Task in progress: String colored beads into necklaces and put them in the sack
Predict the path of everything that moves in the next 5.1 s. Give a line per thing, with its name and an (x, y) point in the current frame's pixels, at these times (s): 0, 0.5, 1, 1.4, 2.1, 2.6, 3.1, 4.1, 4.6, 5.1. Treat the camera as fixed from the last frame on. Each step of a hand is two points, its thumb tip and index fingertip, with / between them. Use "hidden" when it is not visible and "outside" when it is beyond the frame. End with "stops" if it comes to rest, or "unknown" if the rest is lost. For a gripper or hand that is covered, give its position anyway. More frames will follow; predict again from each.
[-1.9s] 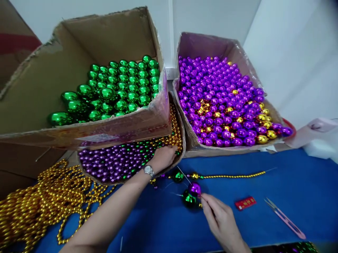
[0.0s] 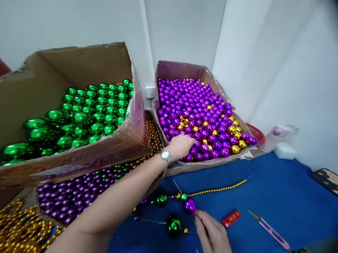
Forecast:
beading needle: (178, 188) (182, 186) (186, 185) (173, 192) (174, 201) hidden hidden hidden hidden hidden
medium purple bead: (189, 205) (193, 206) (197, 206) (184, 213) (182, 215) (181, 219) (176, 221) (169, 224) stops
small green bead: (184, 197) (188, 196) (192, 196) (178, 202) (176, 205) (175, 211) (170, 213) (162, 215) stops
medium gold bead: hidden hidden (184, 148) (161, 177) (164, 198) (160, 204) (153, 206) (144, 209) stops
left hand: (188, 146)/(193, 146) (192, 148)/(195, 146) (187, 147)/(188, 142) (162, 178)/(159, 170) (165, 202)/(161, 183) (162, 211)/(157, 191) (155, 212)/(150, 193) (145, 215)/(144, 200) (144, 215)/(143, 200) (146, 217)/(144, 202)

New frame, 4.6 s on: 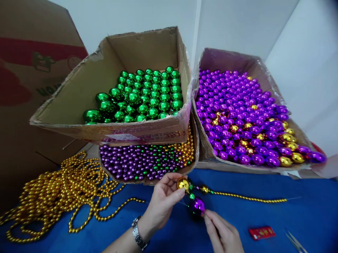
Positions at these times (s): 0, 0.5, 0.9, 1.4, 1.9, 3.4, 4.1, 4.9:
multicolored bead necklace: (196, 187) (196, 187) (196, 187) (196, 187) (196, 187) (196, 187) (196, 187) (210, 206)
medium purple bead: (199, 207) (199, 207) (201, 209) (208, 203) (210, 205) (210, 206) (207, 207) (215, 206)
small green bead: (192, 197) (192, 197) (196, 199) (206, 192) (209, 194) (207, 195) (203, 196) (214, 200)
medium gold bead: (183, 186) (185, 187) (192, 189) (201, 181) (203, 183) (202, 183) (197, 185) (211, 191)
left hand: (185, 190)/(182, 178) (186, 193)/(184, 179) (192, 189)/(194, 179) (189, 160)/(192, 163) (188, 159)/(193, 160) (188, 161)/(191, 160) (190, 168)/(190, 166) (212, 183)/(210, 180)
right hand: (207, 221)/(201, 216) (206, 221)/(202, 211) (209, 217)/(205, 199) (219, 214)/(216, 197) (223, 218)/(220, 199) (222, 217)/(218, 200) (220, 219)/(215, 200) (225, 219)/(222, 201)

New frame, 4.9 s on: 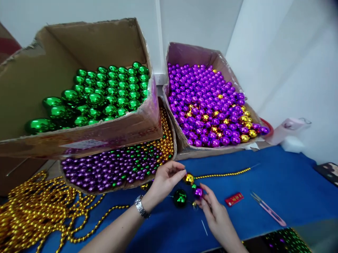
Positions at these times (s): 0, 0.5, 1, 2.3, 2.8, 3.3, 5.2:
beading needle: hidden hidden (200, 170) (307, 153) (296, 161) (255, 152) hidden
multicolored bead necklace: (180, 193) (189, 192) (190, 196) (171, 193) (165, 194) (160, 198) (165, 195)
medium purple bead: (198, 192) (201, 198) (199, 197) (175, 201) (167, 201) (165, 206) hidden
small green bead: (194, 186) hidden hidden (183, 202) (174, 200) (170, 206) hidden
medium gold bead: (189, 179) (200, 189) (206, 190) (192, 201) (182, 197) (178, 203) hidden
small purple bead: hidden hidden hidden (201, 200) (190, 196) (188, 202) hidden
left hand: (186, 172)/(185, 170) (201, 171)/(199, 173) (197, 163)/(197, 160) (167, 203)/(166, 203) (158, 210)/(161, 195) (159, 204)/(160, 194) (56, 142)/(71, 130)
right hand: (203, 200)/(201, 186) (216, 199)/(210, 182) (212, 187)/(205, 186) (289, 163)/(285, 161) (287, 164)/(283, 162) (245, 169)/(240, 166) unknown

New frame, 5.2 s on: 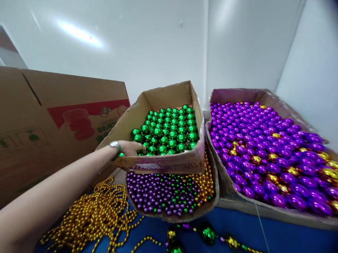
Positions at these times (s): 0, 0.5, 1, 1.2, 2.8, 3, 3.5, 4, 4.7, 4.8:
beading needle: hidden (264, 238) (231, 251) (228, 243) outside outside outside outside (219, 225) (221, 225)
large green bead: hidden (217, 217) (206, 216) (204, 215) (209, 225) (212, 227) (212, 231) (219, 246) outside outside
left hand: (140, 159)/(146, 151) (219, 237)/(216, 194) (202, 209)/(205, 207) (199, 206)/(204, 203) (208, 235)/(213, 222) (216, 251)/(223, 233) (215, 235)/(204, 207) outside/(211, 217) (204, 199)/(208, 202) (208, 200)/(210, 198)

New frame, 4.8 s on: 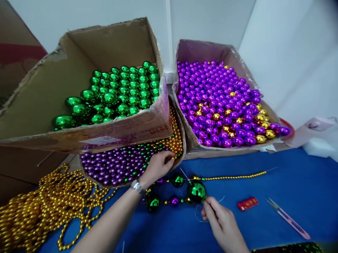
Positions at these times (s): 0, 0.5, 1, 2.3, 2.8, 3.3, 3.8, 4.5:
beading needle: (185, 175) (183, 177) hidden (216, 164) (193, 179) (195, 177) (180, 199) (182, 199)
multicolored bead necklace: (177, 190) (177, 190) (189, 191) (177, 190) stops
large green bead: (196, 191) (194, 192) (203, 195) (206, 201) stops
small gold bead: hidden (175, 167) (196, 185) hidden (195, 225) stops
medium purple bead: hidden hidden hidden hidden (175, 161) (165, 167) (159, 176) (163, 177)
left hand: (174, 160)/(176, 158) (174, 166)/(177, 164) (196, 185)/(196, 185) (213, 132)/(217, 124) (173, 159)/(176, 153) (163, 164)/(165, 158) (156, 170)/(160, 168) (159, 170)/(160, 170)
right hand: (205, 205)/(202, 209) (205, 206)/(201, 210) (209, 203)/(205, 197) (222, 188)/(212, 184) (209, 205)/(201, 196) (210, 206)/(203, 197) (200, 223)/(190, 218) (201, 223)/(193, 223)

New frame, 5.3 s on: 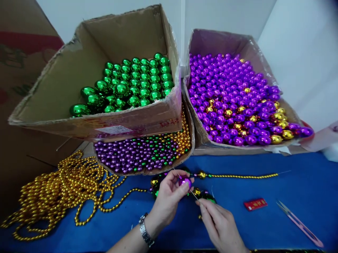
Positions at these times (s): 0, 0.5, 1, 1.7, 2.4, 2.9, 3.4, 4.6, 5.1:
beading needle: (194, 195) (190, 174) (193, 173) (192, 173) (190, 174) (188, 175) (189, 178) hidden hidden
medium purple bead: (186, 184) (201, 192) (204, 191) (204, 190) (201, 191) (200, 192) (199, 193) hidden hidden
small green bead: hidden hidden hidden hidden hidden (175, 155) (179, 162) hidden hidden
left hand: (187, 181)/(185, 173) (181, 158)/(182, 161) (181, 154)/(184, 151) (180, 152)/(182, 148) (167, 162)/(169, 165) (174, 154)/(177, 151) (178, 159)/(181, 157) (215, 130)/(220, 134) (221, 120)/(223, 118)
right hand: (205, 210)/(197, 204) (210, 207)/(204, 202) (214, 206)/(207, 203) (213, 205)/(207, 204) (211, 206)/(205, 206) stops

